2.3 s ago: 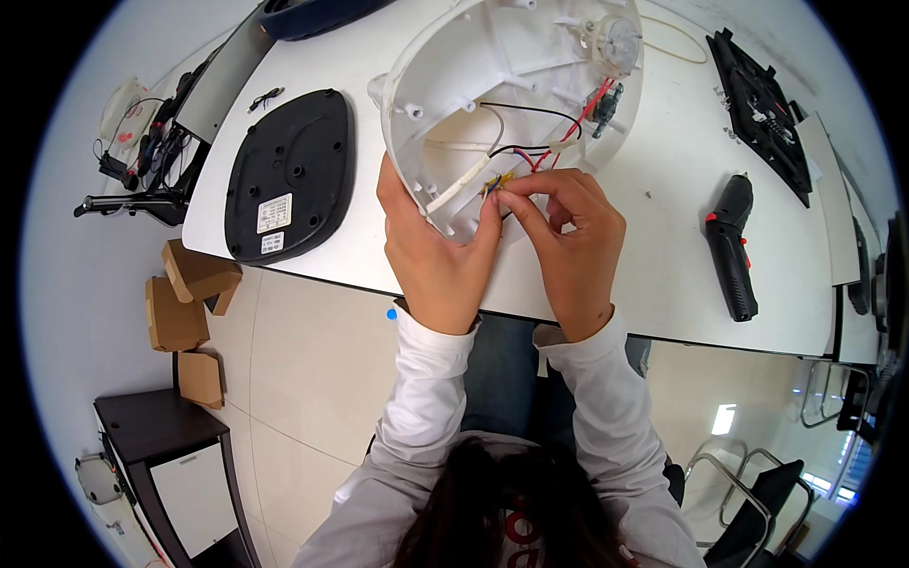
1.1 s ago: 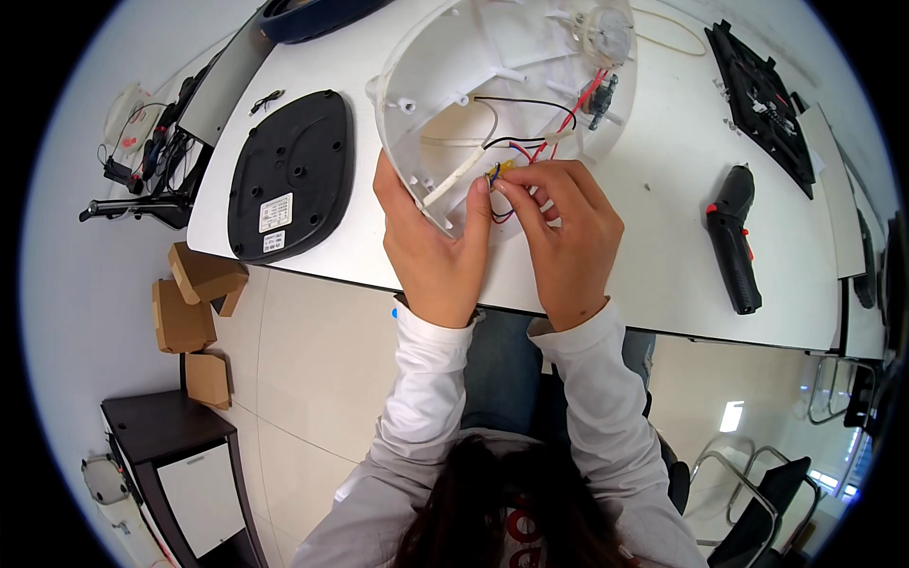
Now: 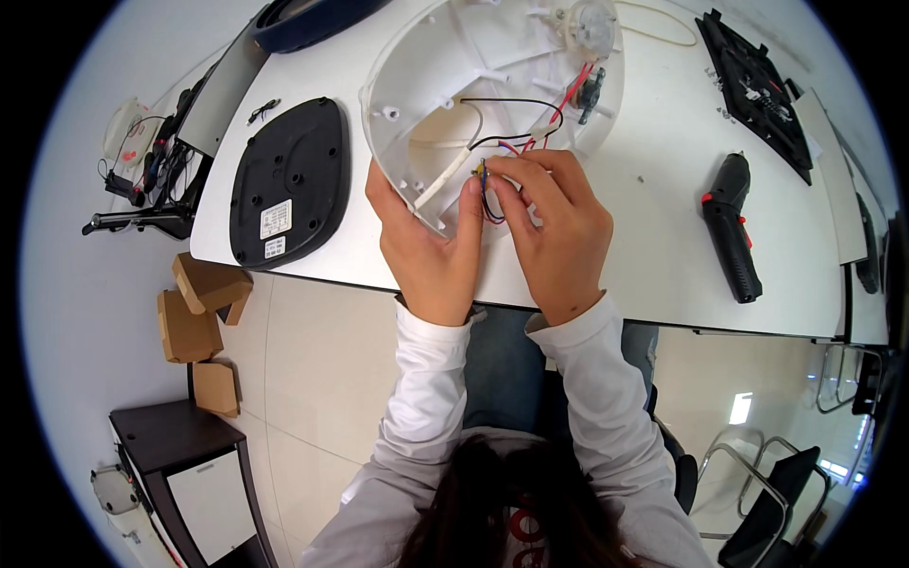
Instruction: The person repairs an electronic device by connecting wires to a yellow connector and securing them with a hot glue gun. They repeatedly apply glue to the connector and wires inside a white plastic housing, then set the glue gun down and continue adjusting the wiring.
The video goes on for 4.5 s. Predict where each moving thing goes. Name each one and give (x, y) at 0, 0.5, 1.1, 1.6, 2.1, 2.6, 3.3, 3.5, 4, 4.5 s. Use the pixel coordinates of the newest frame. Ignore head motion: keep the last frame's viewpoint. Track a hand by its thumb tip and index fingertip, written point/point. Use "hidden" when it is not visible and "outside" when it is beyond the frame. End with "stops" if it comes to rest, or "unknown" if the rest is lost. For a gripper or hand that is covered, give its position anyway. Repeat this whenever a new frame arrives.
black and red cordless screwdriver: (726, 219) (726, 219) (726, 219) (726, 219) (722, 216) (754, 226) (598, 274) (593, 274) (591, 275) (584, 274)
right hand: (498, 184)/(504, 175) (499, 186)/(508, 179) (505, 186)/(508, 174) (555, 204)/(552, 182) (718, 263)/(747, 216) (734, 268)/(772, 235) (579, 339)/(598, 295) (574, 339)/(592, 294) (568, 341)/(588, 294) (560, 339)/(585, 297)

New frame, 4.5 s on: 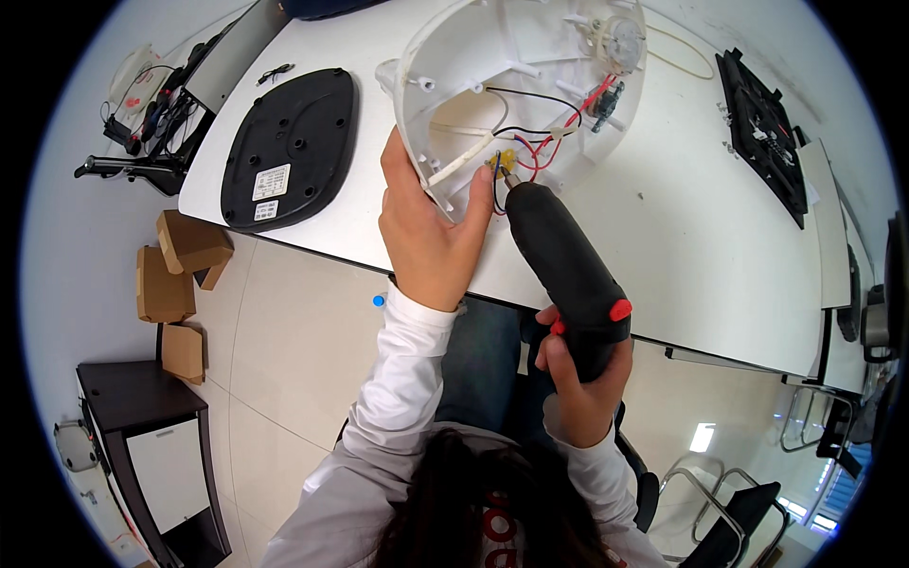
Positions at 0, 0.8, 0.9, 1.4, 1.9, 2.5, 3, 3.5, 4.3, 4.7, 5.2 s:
black and red cordless screwdriver: (575, 278) (585, 269) (584, 269) (586, 267) (585, 270) (589, 276) (584, 273) (682, 253) (676, 224) stops
small yellow connector board with wires: (503, 162) (502, 160) (502, 160) (500, 159) (503, 161) (504, 167) (503, 166) (501, 165) (501, 164) (489, 166) (486, 171)
right hand: (544, 340)/(573, 301) (556, 337)/(582, 304) (557, 336)/(583, 302) (559, 334)/(585, 300) (556, 337)/(584, 299) (561, 344)/(587, 304) (557, 342)/(581, 299) (658, 297)/(703, 264) (517, 190)/(523, 178) (504, 184)/(510, 171) (580, 203)/(589, 192)

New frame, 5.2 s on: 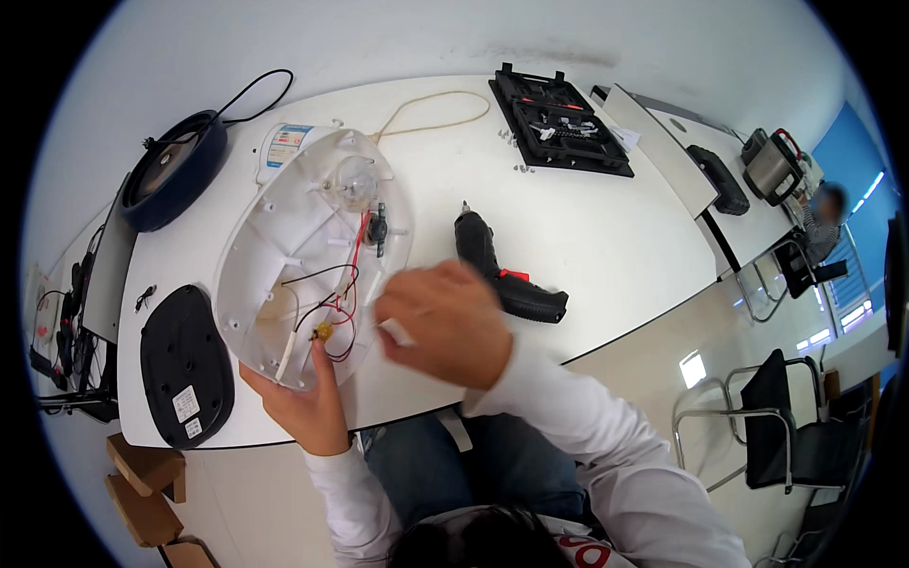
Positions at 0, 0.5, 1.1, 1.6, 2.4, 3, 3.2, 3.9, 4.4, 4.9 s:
left hand: (316, 341)/(248, 330) (309, 345)/(238, 338) (320, 345)/(245, 337) (321, 343)/(248, 335) (329, 337)/(257, 331) (329, 335)/(257, 330) (322, 336)/(253, 329) (329, 334)/(253, 322) (317, 337)/(245, 319) (324, 323)/(228, 299)
right hand: (397, 321)/(395, 311) (559, 207)/(563, 203) (574, 160)/(579, 159) (577, 155)/(578, 152) (340, 336)/(339, 328) (340, 332)/(340, 324) (340, 328)/(340, 319) (339, 326)/(339, 318) (335, 320)/(333, 313) (336, 321)/(331, 314)

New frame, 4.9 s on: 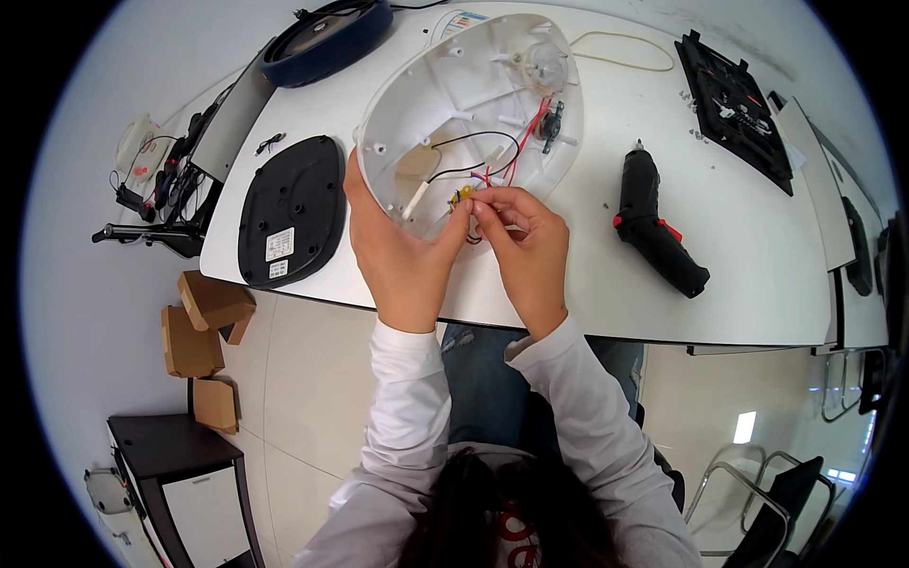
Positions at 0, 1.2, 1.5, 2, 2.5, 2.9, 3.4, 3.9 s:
black and red cordless screwdriver: (643, 226) (643, 226) (640, 221) (597, 292) (560, 283) (557, 283) stops
left hand: (466, 200)/(369, 145) (466, 205)/(366, 145) (467, 203)/(368, 143) (471, 205)/(373, 147) (471, 202)/(363, 145) (466, 202)/(362, 146) (468, 202)/(363, 145) (423, 189)/(367, 157)
right hand: (478, 204)/(474, 196) (637, 241)/(654, 196) (659, 271)/(667, 215) (584, 349)/(592, 326) (544, 345)/(552, 325) stops

